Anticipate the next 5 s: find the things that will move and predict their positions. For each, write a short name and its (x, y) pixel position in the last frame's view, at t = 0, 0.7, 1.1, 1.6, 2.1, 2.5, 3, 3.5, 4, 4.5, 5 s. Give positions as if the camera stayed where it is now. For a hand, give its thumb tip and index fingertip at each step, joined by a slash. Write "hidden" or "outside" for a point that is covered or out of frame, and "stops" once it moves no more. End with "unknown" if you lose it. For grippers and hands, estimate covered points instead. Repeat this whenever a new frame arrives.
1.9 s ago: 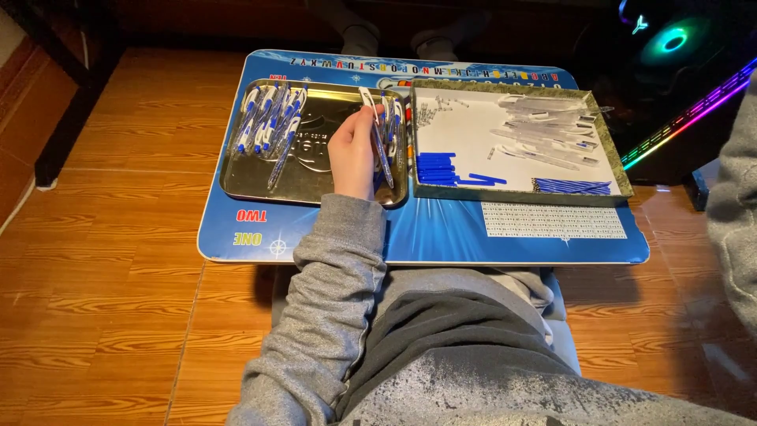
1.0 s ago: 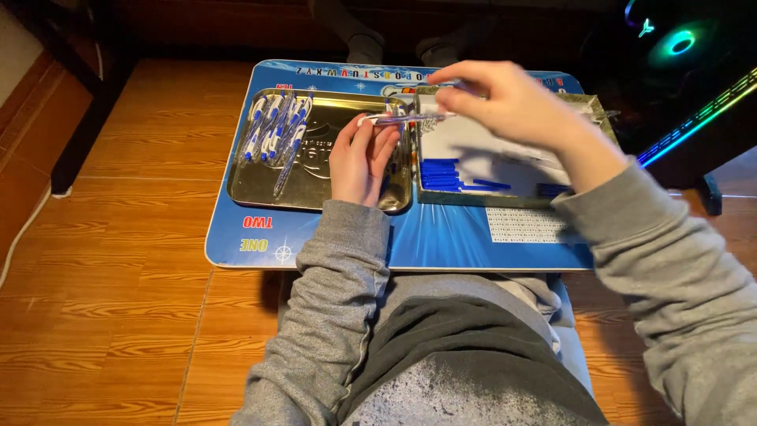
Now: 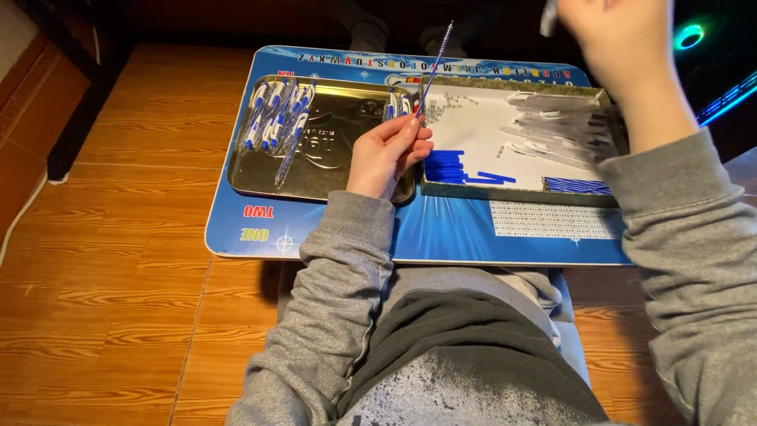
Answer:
clear pen with white clip: (549, 17) (558, 108) hidden hidden hidden hidden hidden hidden hidden hidden hidden
thin blue ink refill: hidden (583, 99) (583, 96) (526, 53) (491, 61) (460, 92) (462, 90) (473, 79) (538, 125) (593, 164) (592, 161)
thin blue ink refill: (434, 71) (425, 68) (422, 67) (441, 76) (434, 74) (431, 69) (430, 69) (431, 74) (510, 133) (578, 184) hidden
left hand: (417, 124)/(422, 117) (412, 121)/(416, 114) (411, 120)/(416, 115) (421, 126)/(424, 125) (414, 126)/(417, 122) (411, 122)/(415, 119) (411, 122)/(414, 118) (412, 121)/(412, 121) (427, 137)/(437, 136) (423, 137)/(436, 136) (370, 140)/(368, 130)
right hand: outside/(591, 15) (565, 115)/(567, 111) (559, 111)/(564, 104) (490, 60)/(472, 53) (451, 77)/(450, 88) (432, 105)/(436, 118) (432, 101)/(435, 115) (443, 89)/(433, 91) (528, 137)/(518, 131) (578, 187)/(575, 184) (572, 176)/(583, 184)

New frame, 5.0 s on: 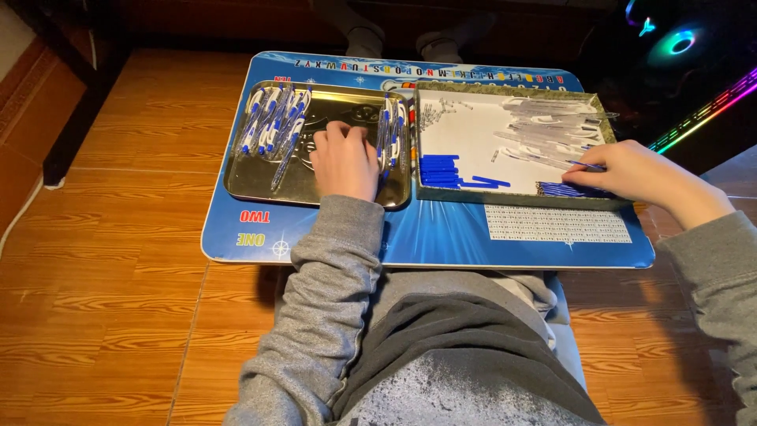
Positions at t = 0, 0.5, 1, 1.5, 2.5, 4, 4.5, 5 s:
clear pen with white clip: (286, 154) (286, 154) (309, 130) (387, 85) (472, 147) (458, 163) (483, 206) (433, 161)
thin blue ink refill: (584, 164) (580, 163) (582, 152) (568, 146) (528, 126) (477, 161) (466, 162) (496, 176)
left hand: (365, 145)/(363, 134) (343, 146)/(334, 139) (321, 149)/(313, 142) (380, 106)/(367, 60) (469, 136)/(458, 109) (464, 158)/(457, 153) (498, 193)/(502, 190) (425, 134)/(414, 101)
right hand: (565, 179)/(575, 188) (560, 175)/(571, 181) (561, 162)/(562, 162) (555, 102)/(529, 122) (506, 120)/(481, 130) (458, 187)/(460, 179) (468, 193)/(469, 190) (465, 187)/(442, 179)

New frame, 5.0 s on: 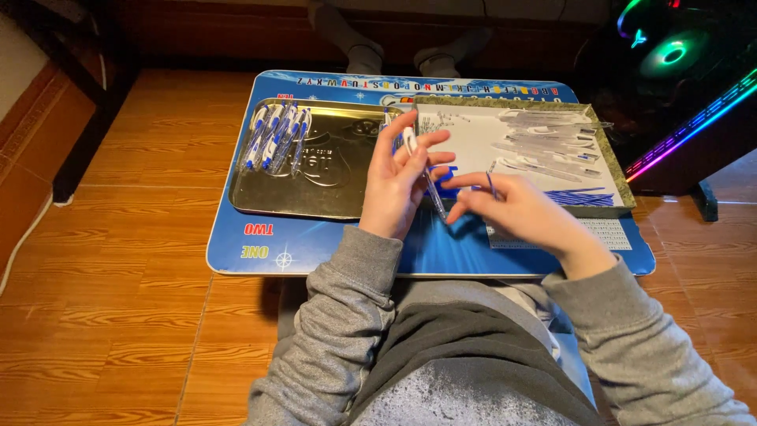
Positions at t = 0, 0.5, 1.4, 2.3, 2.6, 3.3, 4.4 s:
clear pen with white clip: (425, 173) (455, 150) (581, 46) (538, 139) hidden hidden hidden
thin blue ink refill: (492, 186) (551, 150) (676, 33) (560, 125) (522, 118) (442, 109) (582, 116)
thin blue ink refill: hidden hidden (456, 140) (444, 138) (455, 143) (460, 149) (510, 159)
left hand: (422, 147)/(412, 116) (409, 146)/(416, 140) (443, 166)/(461, 164) (433, 159)/(455, 160) (448, 168)/(461, 165) (455, 175)/(468, 172) (446, 171)/(464, 163)
right hand: (462, 197)/(440, 190) (492, 154)/(483, 151) (614, 9)/(610, 21) (544, 142)/(546, 137) (495, 118)/(470, 117) (420, 116)/(423, 131) (547, 130)/(538, 138)

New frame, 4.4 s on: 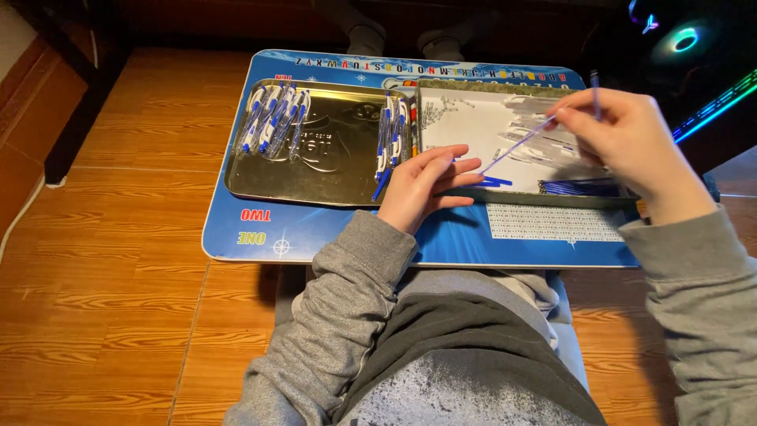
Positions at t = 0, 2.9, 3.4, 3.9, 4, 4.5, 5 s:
clear pen with white clip: (298, 127) (298, 127) (298, 127) (310, 109) (323, 114) (498, 109) (474, 117)
thin blue ink refill: (596, 99) hidden (519, 113) (521, 119) (521, 117) (526, 114) (521, 118)
left hand: (451, 156)/(469, 148) (357, 160)/(337, 139) (357, 160)/(336, 138) (320, 142)/(307, 121) (327, 141)/(311, 115) (462, 152)/(486, 102) (465, 125)/(476, 143)

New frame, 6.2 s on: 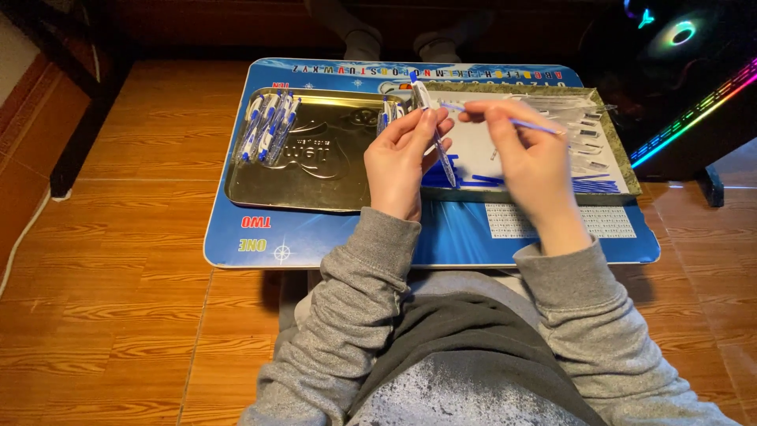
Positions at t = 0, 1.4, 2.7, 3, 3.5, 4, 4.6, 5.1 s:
clear pen with white clip: (434, 130) (493, 139) (438, 135) (421, 126) (454, 87) (551, 8) (543, 96) (536, 98)
thin blue ink refill: (503, 118) (567, 63) hidden (510, 116) (494, 94) outside (569, 91) (576, 89)
left hand: (433, 111)/(429, 110) (493, 149)/(484, 148) (428, 124)/(427, 113) (407, 124)/(390, 111) (427, 132)/(431, 126) (427, 135)/(437, 127) (422, 134)/(430, 124) (421, 133)/(431, 124)
right hand: (486, 110)/(462, 113) (530, 76)/(507, 89) (447, 163)/(446, 163) (486, 112)/(451, 124) (451, 94)/(439, 88) outside (555, 106)/(553, 100) (551, 100)/(552, 97)

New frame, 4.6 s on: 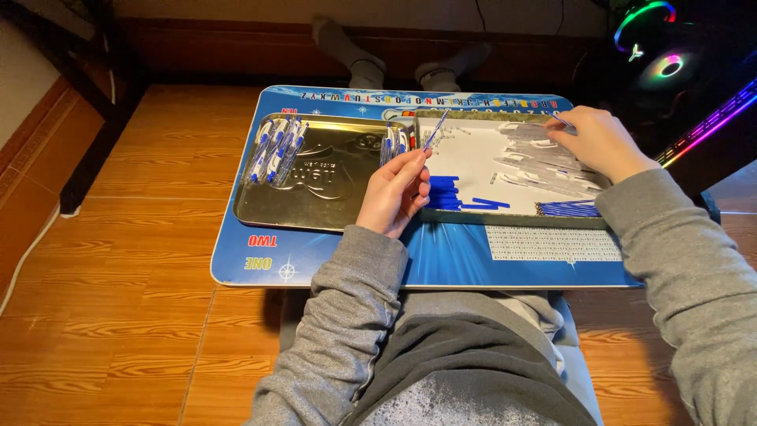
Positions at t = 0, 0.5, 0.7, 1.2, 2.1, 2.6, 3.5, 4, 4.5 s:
thin blue ink refill: (563, 121) (569, 119) (545, 99) (476, 91) (454, 103) (499, 108) (582, 185) (592, 166) (606, 146)
thin blue ink refill: (434, 133) (434, 134) (444, 139) (432, 132) (429, 135) (481, 162) (571, 208) hidden hidden
left hand: (424, 160)/(432, 150) (423, 159)/(433, 150) (427, 161)/(434, 156) (424, 157)/(434, 160) (421, 156)/(433, 163) (412, 157)/(420, 151) (417, 167)/(429, 162) (385, 173)/(380, 159) (379, 181)/(371, 175)
right hand: (550, 135)/(548, 129) (546, 130)/(547, 126) (508, 111)/(493, 108) (437, 106)/(426, 111) (423, 124)/(431, 136) (459, 136)/(447, 117) (562, 209)/(562, 211) (574, 178)/(568, 189) (583, 150)/(570, 157)

